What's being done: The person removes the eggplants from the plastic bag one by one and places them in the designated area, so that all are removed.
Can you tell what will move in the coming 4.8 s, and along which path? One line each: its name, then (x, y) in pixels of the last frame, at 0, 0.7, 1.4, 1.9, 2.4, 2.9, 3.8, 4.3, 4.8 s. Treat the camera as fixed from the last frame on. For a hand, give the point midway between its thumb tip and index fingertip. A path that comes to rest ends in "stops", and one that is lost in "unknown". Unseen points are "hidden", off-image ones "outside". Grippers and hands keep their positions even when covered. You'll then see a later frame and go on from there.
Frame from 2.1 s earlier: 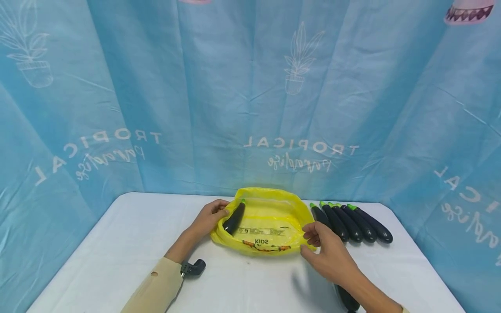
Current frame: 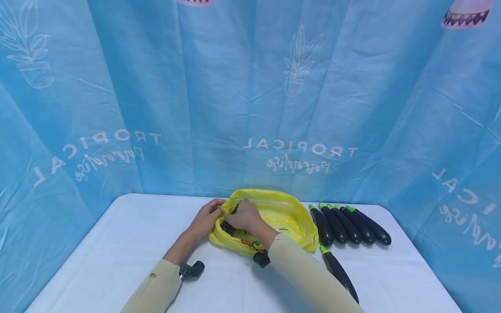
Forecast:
dark purple eggplant with green stem: (231, 221) (241, 221) (249, 223) (259, 222) (273, 224) (290, 230) (320, 241) (339, 251) (351, 263)
right hand: (230, 211) (233, 214) (240, 217) (250, 212) (266, 216) (283, 222) (315, 234) (332, 242) (344, 254)

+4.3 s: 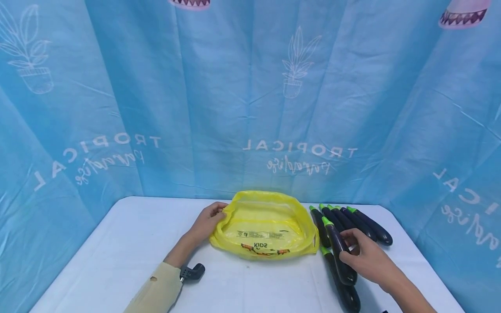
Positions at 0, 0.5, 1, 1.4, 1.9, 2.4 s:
dark purple eggplant with green stem: (340, 252) (353, 265) (361, 277) (358, 281) stops
right hand: (333, 243) (345, 255) (352, 268) (350, 273) stops

